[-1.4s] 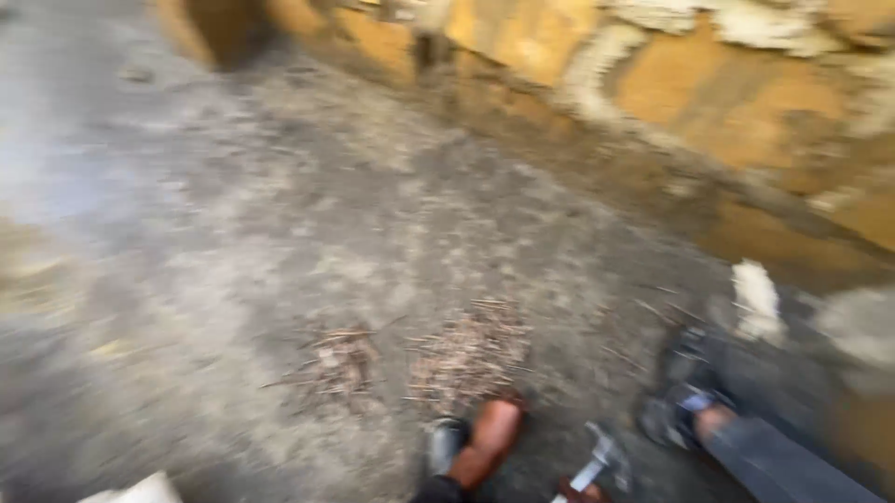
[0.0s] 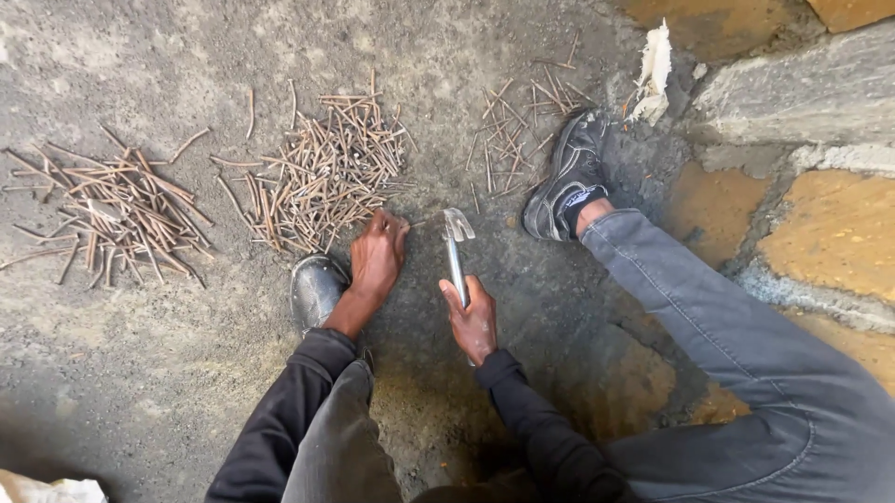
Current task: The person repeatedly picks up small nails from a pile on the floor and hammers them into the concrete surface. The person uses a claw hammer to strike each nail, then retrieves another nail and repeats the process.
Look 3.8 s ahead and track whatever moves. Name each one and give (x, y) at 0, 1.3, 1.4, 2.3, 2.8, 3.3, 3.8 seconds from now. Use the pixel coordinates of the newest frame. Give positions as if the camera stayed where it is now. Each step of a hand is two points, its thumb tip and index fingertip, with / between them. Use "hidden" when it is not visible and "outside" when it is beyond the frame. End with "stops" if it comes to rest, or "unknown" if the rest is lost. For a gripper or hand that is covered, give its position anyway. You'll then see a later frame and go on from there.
steel claw hammer: (454, 260) (485, 252) (468, 259) (458, 258) (462, 263) (470, 257) (474, 245)
right hand: (442, 284)/(457, 300) (476, 274)/(462, 284) (468, 278)/(460, 288) (458, 277)/(459, 291) (455, 280)/(458, 298) (465, 276)/(468, 291) (471, 268)/(467, 285)

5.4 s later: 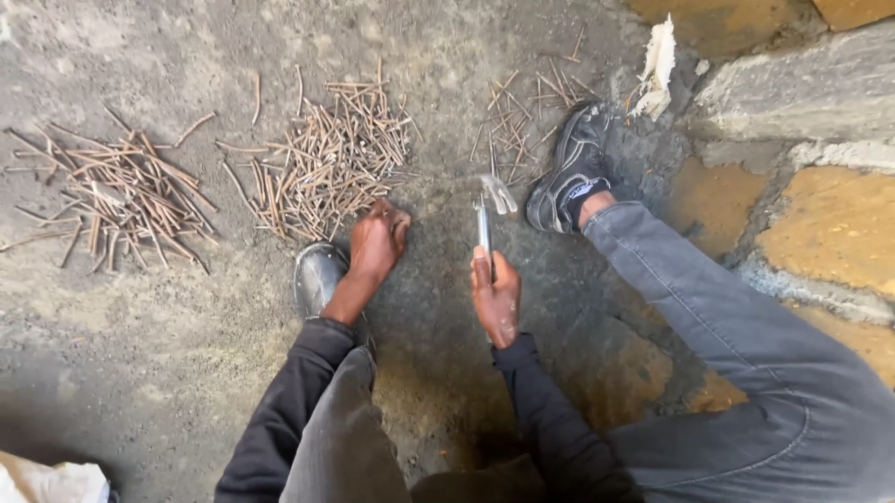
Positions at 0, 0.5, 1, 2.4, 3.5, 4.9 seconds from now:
steel claw hammer: (484, 232) (458, 257) (478, 266) (468, 266) (468, 266) (470, 244)
small rusty nail: (417, 219) (419, 224) (406, 235) hidden hidden hidden
small rusty nail: hidden hidden hidden (406, 178) (412, 214) (418, 223)
left hand: (409, 221)/(407, 219) (411, 226)/(407, 223) (395, 218)/(395, 216) (387, 226)/(394, 218) (402, 224)/(401, 218) (411, 229)/(408, 227)
right hand: (479, 255)/(471, 275) (455, 275)/(454, 294) (454, 295)/(474, 300) (404, 179)/(409, 171) (426, 210)/(424, 207) (470, 264)/(465, 284)

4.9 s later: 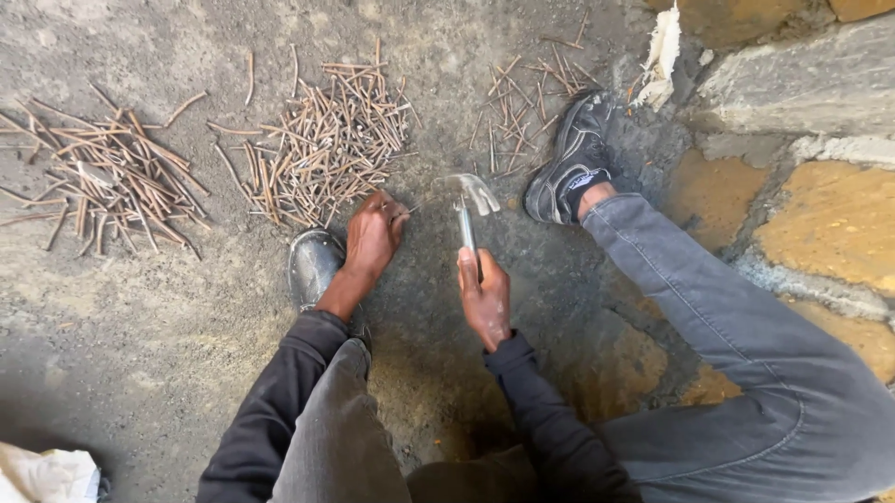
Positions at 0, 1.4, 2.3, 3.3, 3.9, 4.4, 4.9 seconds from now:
steel claw hammer: (467, 232) (452, 242) (456, 250) (452, 259) (468, 262) stops
left hand: (406, 218)/(403, 215) (402, 209)/(397, 207) (402, 207)/(394, 203) (405, 201)/(392, 202) (405, 203)/(393, 201) (396, 209)/(386, 209) (394, 195)/(386, 199)
right hand: (466, 253)/(461, 273) (447, 263)/(449, 274) (447, 261)/(450, 273) (448, 269)/(449, 280) (462, 273)/(456, 283) (426, 234)/(433, 252) (456, 173)/(449, 172)

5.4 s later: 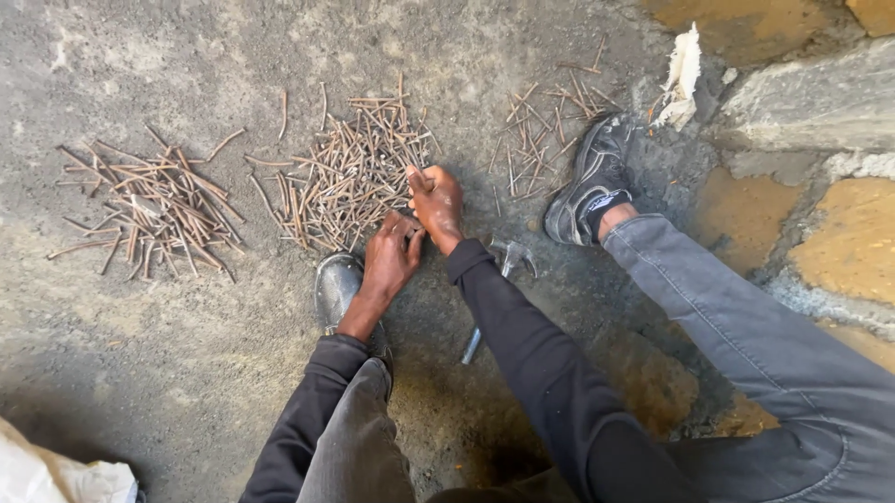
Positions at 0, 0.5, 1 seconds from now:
small rusty nail: (414, 165) (428, 196) (434, 229)
left hand: (425, 233)/(422, 230) (425, 232)/(422, 230) (418, 222)/(413, 212)
right hand: (410, 167)/(418, 179) (440, 201)/(434, 200) (455, 222)/(445, 230)

